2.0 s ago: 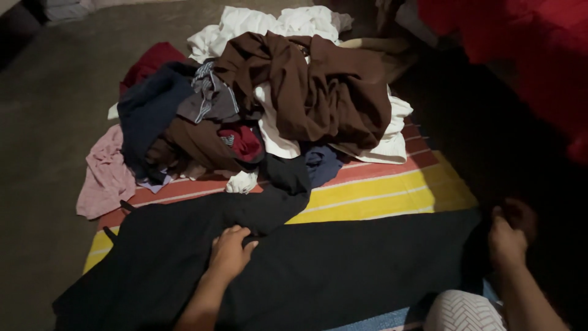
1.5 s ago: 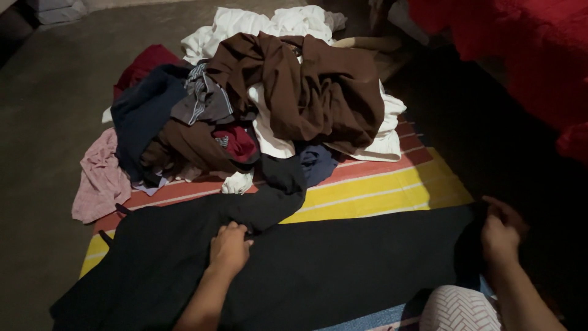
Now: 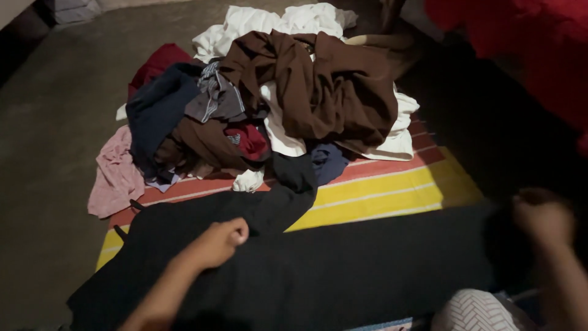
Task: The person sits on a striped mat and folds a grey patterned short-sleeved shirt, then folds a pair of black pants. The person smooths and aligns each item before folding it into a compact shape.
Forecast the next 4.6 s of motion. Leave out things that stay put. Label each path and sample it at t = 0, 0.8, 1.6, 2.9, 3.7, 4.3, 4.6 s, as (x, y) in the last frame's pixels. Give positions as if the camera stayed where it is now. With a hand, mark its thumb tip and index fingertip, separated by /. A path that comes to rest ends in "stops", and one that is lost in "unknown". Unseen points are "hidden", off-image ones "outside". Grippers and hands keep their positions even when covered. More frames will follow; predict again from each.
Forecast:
black pants: (276, 265) (265, 264) (256, 253) (264, 253) (257, 248) (263, 264) (266, 269)
left hand: (240, 237)/(243, 237) (216, 253)/(216, 251) (249, 263)/(249, 247) (305, 263)/(305, 259) (287, 244)/(269, 226) (120, 305)/(91, 316) (96, 320)/outside
right hand: (523, 195)/(531, 191) (453, 207)/(451, 197) (455, 220)/(465, 217) (437, 226)/(436, 213) (401, 231)/(400, 202) (462, 226)/(482, 236) (490, 219)/(501, 232)

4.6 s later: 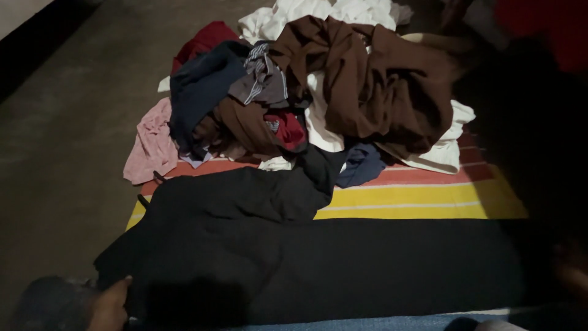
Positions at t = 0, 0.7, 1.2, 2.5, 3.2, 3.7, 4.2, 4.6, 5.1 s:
black pants: (294, 260) (290, 268) (293, 250) (291, 242) (296, 242) (308, 262) (304, 260) stops
left hand: (127, 281)/(116, 302) (115, 281)/(96, 289) (157, 243)/(143, 226) (344, 232)/(329, 222) (255, 202)/(267, 196) (196, 216)/(200, 201) (271, 251)/(273, 244) (265, 240)/(268, 233) (270, 239)/(273, 231)
right hand: (545, 247)/(554, 263) (397, 253)/(390, 230) (329, 277)/(322, 251) (350, 182)/(356, 172) (379, 212)/(377, 193) (457, 244)/(450, 231) (367, 239)/(369, 231) (358, 245)/(354, 232) (357, 237)/(350, 225)

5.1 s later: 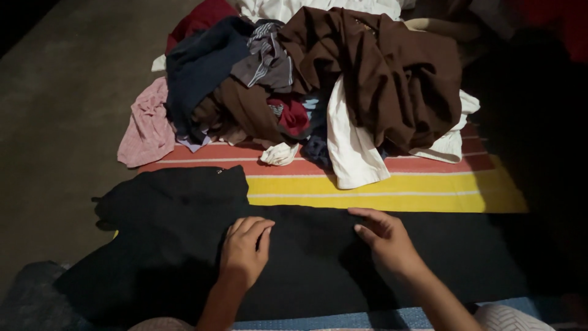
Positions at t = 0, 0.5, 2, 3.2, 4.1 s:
left hand: (267, 232)/(270, 224) (284, 237)/(278, 217) (329, 255)/(326, 229) (327, 253)/(321, 236) (309, 242)/(312, 241)
right hand: (356, 230)/(349, 217) (370, 247)/(361, 225) (363, 252)/(363, 232) (427, 237)/(422, 233) (457, 232)/(450, 228)

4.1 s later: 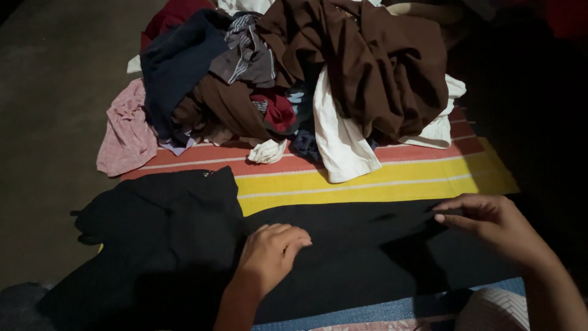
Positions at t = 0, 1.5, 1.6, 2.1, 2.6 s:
black pants: (287, 259) (287, 244) (284, 246) (284, 244) (295, 236)
left hand: (301, 239)/(304, 237) (256, 205)/(264, 198) (265, 208)/(274, 201) (270, 206)/(270, 202) (249, 185)/(248, 175)
right hand: (446, 219)/(440, 215) (540, 199)/(532, 193) (536, 199)/(530, 193) (535, 201)/(529, 193) (556, 195)/(549, 188)

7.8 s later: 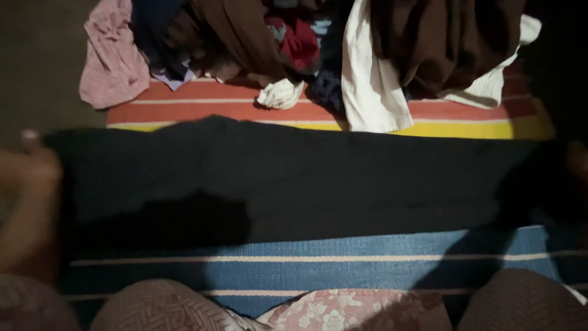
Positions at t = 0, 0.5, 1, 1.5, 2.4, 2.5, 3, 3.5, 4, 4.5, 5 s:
black pants: (299, 184) (303, 198) (300, 182) (295, 195) (296, 188) (295, 193) (294, 193) (298, 192) (292, 194) (294, 194) (304, 194)
left hand: (54, 153)/(39, 146) (292, 186)/(287, 163) (211, 161)/(195, 147) (322, 247)/(317, 229) (329, 222)/(321, 186) (329, 231)/(312, 183) (316, 166)/(316, 151) (315, 138)/(312, 133) (360, 191)/(366, 189) (374, 224)/(358, 186) (371, 223)/(358, 184)
right hand: (510, 162)/(518, 147) (333, 188)/(336, 160) (470, 160)/(489, 140) (318, 159)/(314, 152) (343, 201)/(333, 176) (401, 209)/(384, 182) (577, 202)/outside outside outside (559, 195)/(575, 182) (396, 167)/(389, 142)

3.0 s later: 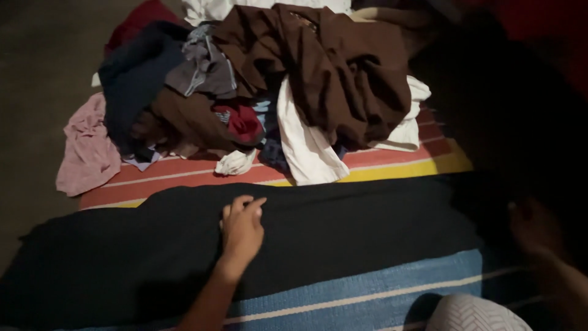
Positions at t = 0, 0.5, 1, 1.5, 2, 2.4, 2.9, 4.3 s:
left hand: (262, 213)/(261, 199) (261, 187)/(259, 183) (305, 231)/(311, 229) (320, 261)/(304, 226) (318, 261)/(303, 225) (314, 268)/(303, 235) (255, 273)/(231, 216) (270, 270)/(249, 215)
right hand: (511, 210)/(531, 202) (529, 208)/(534, 200) (532, 209)/(533, 206) (497, 206)/(508, 192) (334, 204)/(326, 182) (279, 219)/(271, 207) (296, 182)/(295, 181) (452, 211)/(467, 191)

